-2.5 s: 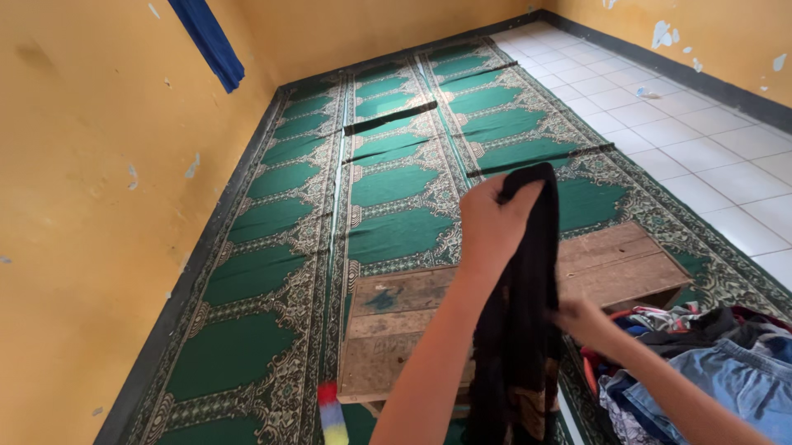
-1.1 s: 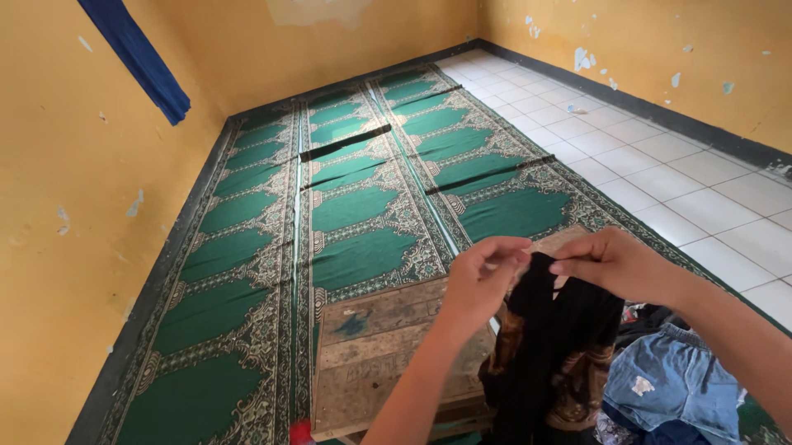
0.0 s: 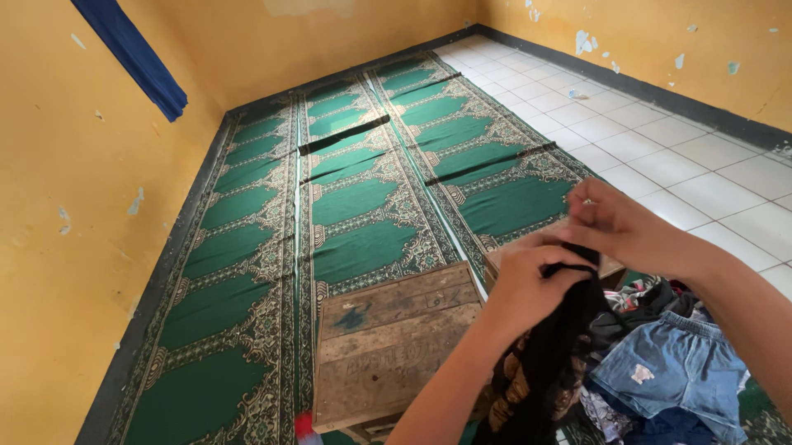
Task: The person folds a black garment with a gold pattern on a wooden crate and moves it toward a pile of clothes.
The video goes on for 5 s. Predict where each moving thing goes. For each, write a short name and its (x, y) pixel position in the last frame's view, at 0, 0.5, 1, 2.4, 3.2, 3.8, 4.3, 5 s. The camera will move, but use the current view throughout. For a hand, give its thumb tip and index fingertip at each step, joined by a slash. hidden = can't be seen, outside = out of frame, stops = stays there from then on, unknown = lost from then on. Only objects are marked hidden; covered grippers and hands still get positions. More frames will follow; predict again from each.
black fringed shawl with gold pattern: (547, 356) (519, 344) (519, 336) (566, 323) (563, 367) (559, 358) (560, 370) (631, 280)
left hand: (584, 273)/(586, 260) (535, 259)/(540, 250) (493, 247)/(497, 237) (564, 308)/(568, 297) (579, 271)/(571, 270) (567, 271)/(552, 274) (575, 282)/(562, 280) (603, 226)/(606, 227)
right hand: (567, 234)/(573, 221) (556, 323)/(540, 316) (582, 293)/(569, 299) (570, 232)/(554, 239) (587, 276)/(558, 245) (605, 283)/(589, 234) (591, 288)/(583, 275) (735, 91)/(718, 92)

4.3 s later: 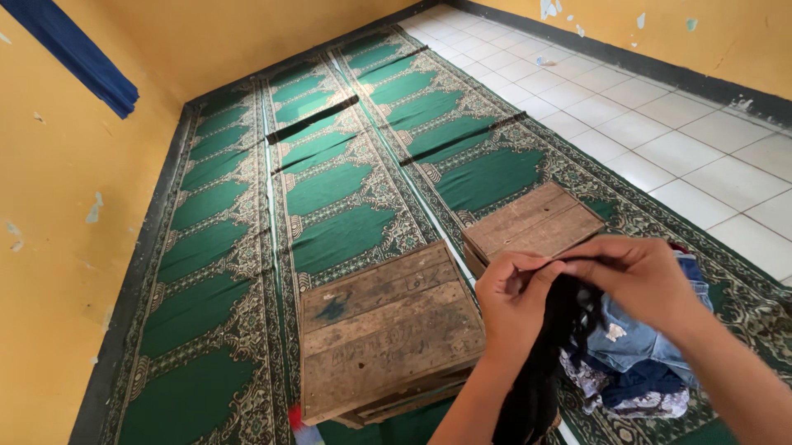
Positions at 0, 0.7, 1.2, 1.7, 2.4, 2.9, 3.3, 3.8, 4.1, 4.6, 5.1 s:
black fringed shawl with gold pattern: (546, 356) (610, 262) (685, 223) outside outside (737, 220) (643, 254) (583, 300) (538, 338) (472, 356) (480, 339)
left hand: (556, 267)/(543, 266) (580, 209)/(583, 209) (630, 171)/(664, 168) (744, 173)/(752, 163) (751, 198)/(764, 182) (698, 210)/(673, 214) (582, 255)/(575, 252) (480, 313)/(483, 305) (418, 364)/(409, 356) (456, 399)/(441, 409) (470, 371)/(450, 367)
right hand: (572, 270)/(564, 258) (704, 62)/(687, 64) outside outside outside outside (721, 61)/(698, 56) (708, 15)/(697, 16) (675, 29)/(668, 26) (475, 48)/(471, 46) (465, 13)/(459, 9)

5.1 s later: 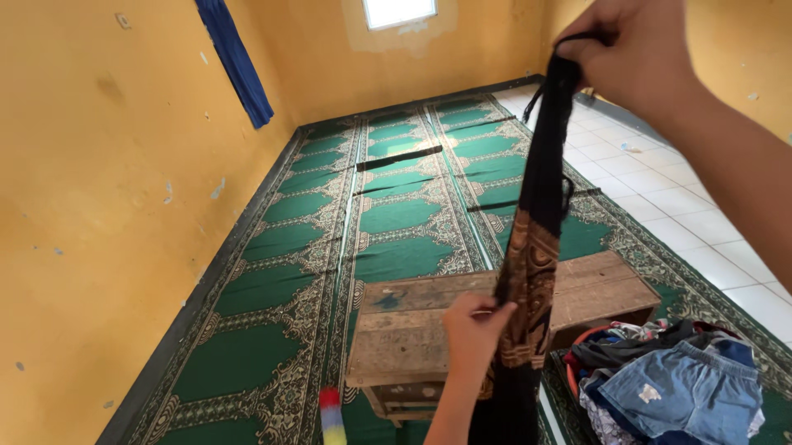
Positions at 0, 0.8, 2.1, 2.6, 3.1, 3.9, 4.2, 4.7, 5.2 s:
black fringed shawl with gold pattern: (530, 266) (531, 303) (564, 325) (613, 250) (587, 260) (569, 334) (571, 330) (565, 318) (567, 353)
left hand: (512, 307)/(496, 303) (432, 284)/(412, 284) (509, 310)/(495, 310) (573, 420)/(568, 401) (493, 373)/(477, 361) (380, 294)/(375, 275) (377, 290)/(377, 275) (352, 249)/(356, 243) (410, 238)/(405, 220)
right hand: (566, 44)/(563, 42) (646, 99)/(643, 96) (585, 189)/(564, 178) (678, 58)/(654, 55) (695, 61)/(676, 57) (708, 135)/(698, 132) (707, 157)/(699, 153) (722, 173)/(714, 170) (699, 207)/(687, 196)

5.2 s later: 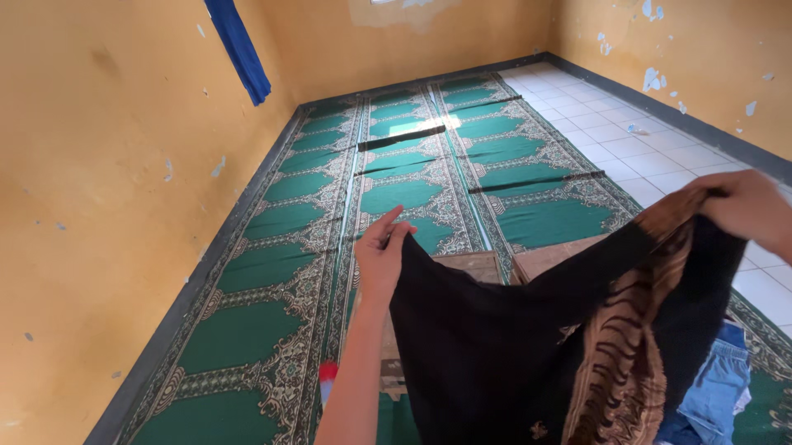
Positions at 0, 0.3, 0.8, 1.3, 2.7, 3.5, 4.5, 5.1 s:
black fringed shawl with gold pattern: (557, 346) (496, 383) (542, 369) (547, 351) (569, 340) (550, 278) (561, 288) (493, 283)
left hand: (404, 224)/(400, 206) (390, 217)/(391, 205) (529, 246)/(546, 229) (554, 252)/(545, 189) (558, 270)/(536, 237) (436, 313)/(414, 272) (479, 292)/(464, 270) (355, 195)/(367, 179)
right hand: (703, 205)/(691, 193) (673, 312)/(628, 262) (593, 283)/(570, 239) (586, 270)/(577, 248) (576, 179)/(591, 163) (621, 76)/(642, 70) (638, 92)/(650, 90) (638, 133)/(645, 130)

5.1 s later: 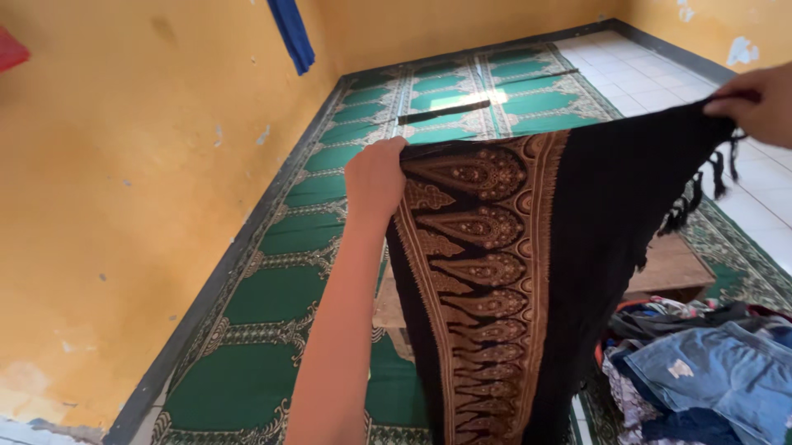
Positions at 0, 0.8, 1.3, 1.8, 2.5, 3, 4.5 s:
black fringed shawl with gold pattern: (526, 260) (512, 269) (519, 272) (489, 269) (455, 193) (455, 202) (483, 325)
left hand: (389, 160)/(402, 144) (404, 193)/(388, 174) (380, 198)/(381, 182) (382, 194)/(380, 176) (370, 154)/(377, 126) (394, 146)/(404, 130) (418, 363)/(411, 366)
right hand: (709, 105)/(717, 101) (624, 179)/(627, 153) (640, 174)/(645, 161) (598, 147)/(582, 145) (544, 91)/(532, 77) (535, 112)/(529, 101) (553, 397)/(553, 383)

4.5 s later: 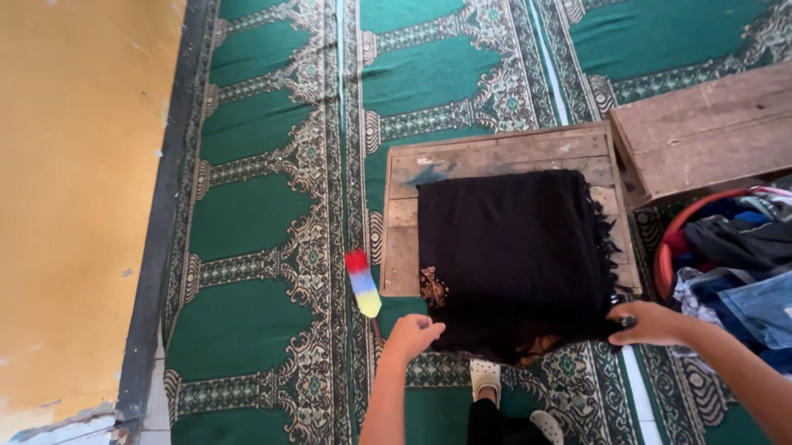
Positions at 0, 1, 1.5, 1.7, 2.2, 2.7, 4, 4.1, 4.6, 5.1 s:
black fringed shawl with gold pattern: (514, 262) (518, 251) (519, 258) (520, 258) (523, 254) (536, 227) (522, 198) (523, 197) (511, 166) (491, 116)
left hand: (440, 329)/(431, 329) (430, 207)/(428, 217) (435, 207)/(421, 214) (435, 209)/(431, 214) (425, 229)/(436, 234) (387, 169)/(393, 168) (354, 104)/(344, 106) (357, 109)/(343, 115) (345, 96)/(310, 64) (348, 30)/(341, 32)
right hand: (608, 340)/(603, 316) (582, 187)/(596, 193) (596, 201)/(598, 197) (591, 201)/(584, 211) (603, 207)/(596, 191) (686, 136)/(690, 113) (736, 30)/outside (729, 32)/outside (692, 12)/outside outside

